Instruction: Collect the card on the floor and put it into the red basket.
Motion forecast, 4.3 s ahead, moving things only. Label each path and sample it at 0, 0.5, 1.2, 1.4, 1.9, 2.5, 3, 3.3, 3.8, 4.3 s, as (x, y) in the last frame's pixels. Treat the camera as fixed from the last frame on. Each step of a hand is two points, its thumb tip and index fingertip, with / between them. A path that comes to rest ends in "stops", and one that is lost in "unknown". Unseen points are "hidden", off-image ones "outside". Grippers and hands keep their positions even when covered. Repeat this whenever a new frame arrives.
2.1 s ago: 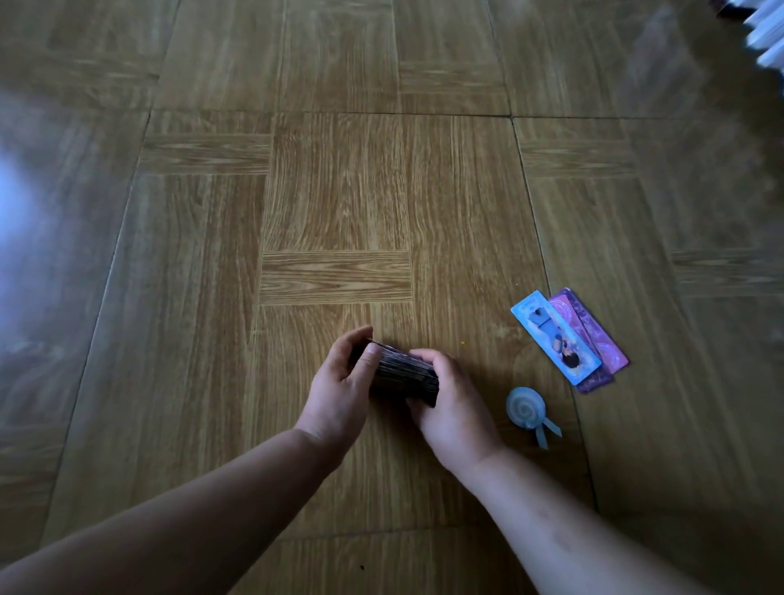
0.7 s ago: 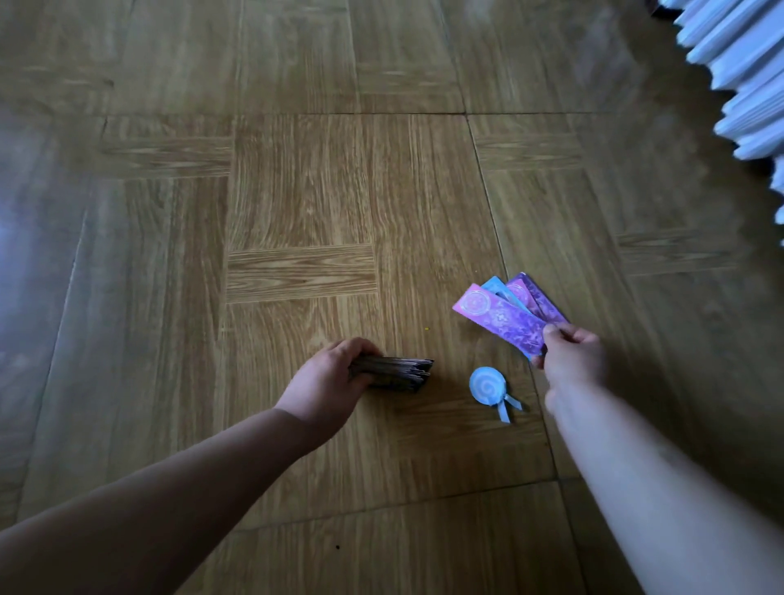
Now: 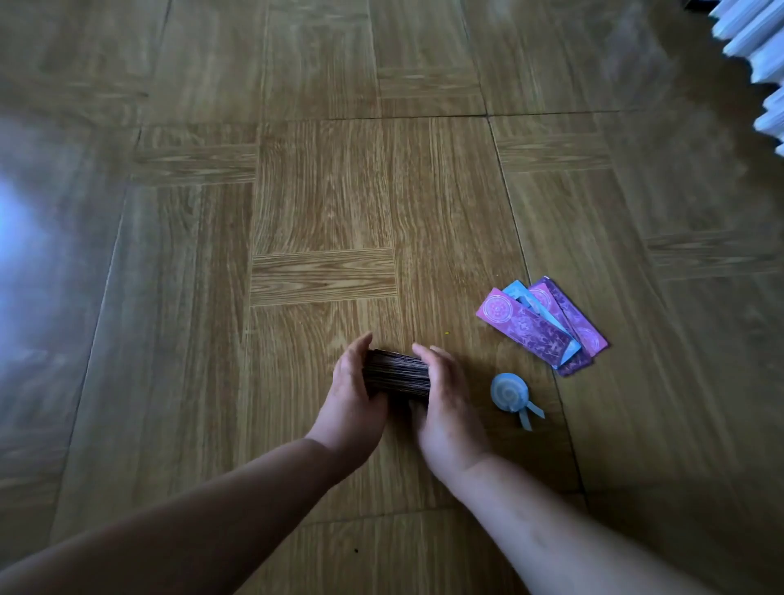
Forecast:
thick stack of picture cards: (397, 374) (396, 378) (389, 366) (390, 383) (406, 393) (416, 397) (387, 386) (370, 388) (369, 385) (344, 403)
long purple and blue cards: (541, 325) (541, 325) (541, 325) (541, 325) (541, 325) (529, 320) (499, 344) (532, 332) (527, 317) (494, 366)
blue swirl lollipop toy: (510, 393) (510, 393) (510, 393) (510, 391) (511, 393) (468, 349) (427, 335) (407, 338) (407, 334) (382, 361)
left hand: (380, 390)/(368, 332) (375, 391)/(367, 335) (408, 341)/(380, 324) (410, 363)/(399, 341) (447, 380)/(439, 360) (452, 396)/(465, 377) (418, 374)/(429, 354) (399, 374)/(414, 355) (400, 369)/(414, 349) (379, 386)/(395, 352)
right hand: (421, 404)/(412, 347) (412, 398)/(411, 346) (387, 401)/(398, 367) (501, 386)/(534, 378) (499, 389)/(522, 375) (522, 328)/(582, 306) (509, 356)/(520, 338) (510, 335)/(521, 328) (508, 324)/(512, 327) (519, 383)/(516, 373)

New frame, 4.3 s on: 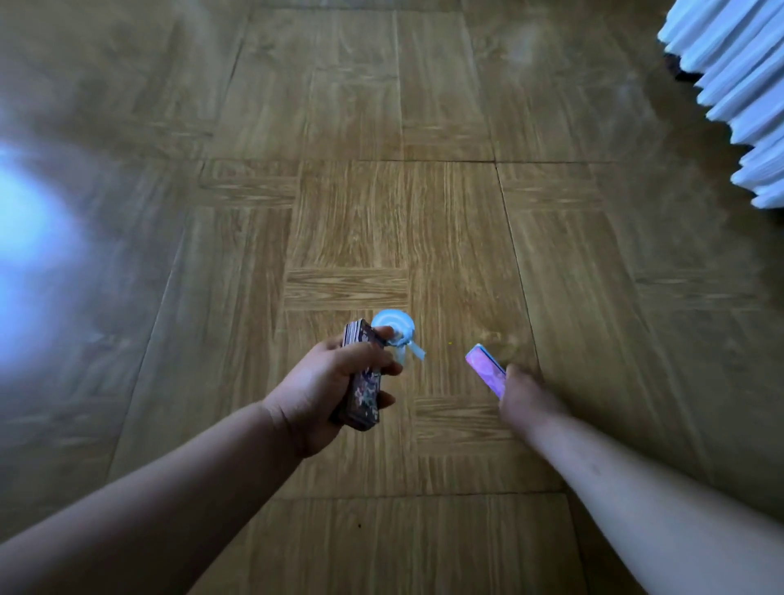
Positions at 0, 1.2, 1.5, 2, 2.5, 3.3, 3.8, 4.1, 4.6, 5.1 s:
thick stack of picture cards: (361, 375) (672, 90) outside hidden hidden hidden hidden hidden hidden hidden
long purple and blue cards: (489, 372) (684, 168) outside hidden hidden hidden hidden hidden hidden hidden
blue swirl lollipop toy: (393, 329) (554, 152) (615, 168) hidden hidden hidden hidden hidden hidden hidden
left hand: (389, 360)/(403, 342) (578, 178)/(557, 188) (640, 200)/(618, 200) unknown
right hand: (511, 389)/(509, 381) (597, 243)/(553, 256) (655, 312)/(645, 284) unknown

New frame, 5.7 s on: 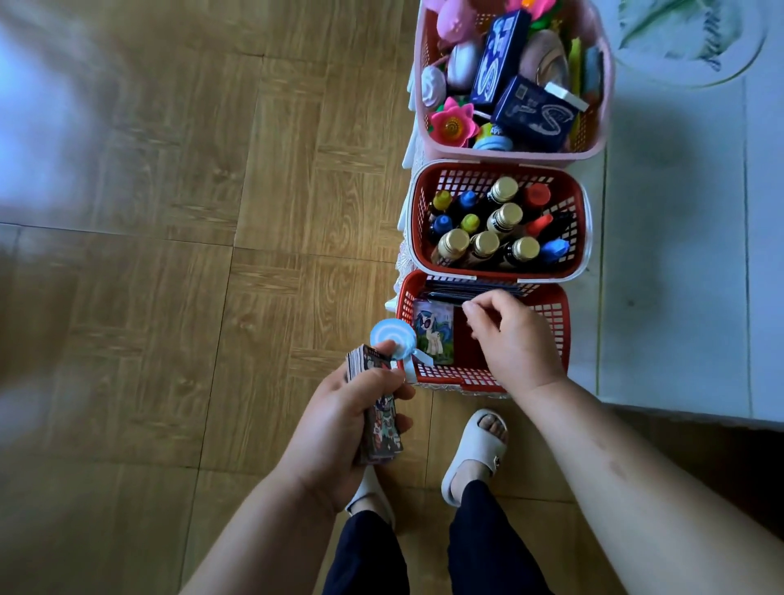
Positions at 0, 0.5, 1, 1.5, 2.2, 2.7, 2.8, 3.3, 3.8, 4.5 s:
thick stack of picture cards: (376, 405) (405, 399) (399, 325) (424, 363) (439, 325) (431, 327) stops
blue swirl lollipop toy: (393, 339) (480, 293) (477, 74) (441, 79) stops
round yellow cards: (504, 345) (504, 345) (504, 345) (504, 345) (504, 345) (504, 345) (504, 345) (502, 343) (482, 351) (476, 348)
left hand: (399, 380)/(410, 359) (436, 372)/(439, 345) (428, 272)/(419, 272) (432, 318)/(431, 324) (423, 352)/(406, 332) (423, 361)/(422, 319) (424, 365)/(436, 326) (428, 363)/(436, 323) (435, 364)/(441, 332) (445, 361)/(442, 334)
right hand: (467, 302)/(469, 312) (507, 293)/(515, 286) (517, 64)/(520, 62) (402, 381)/(422, 349) (447, 330)/(451, 330) (425, 333)/(430, 322) (423, 332)/(426, 322) (501, 352)/(519, 342) (478, 349)/(494, 325) (550, 353)/(563, 333)

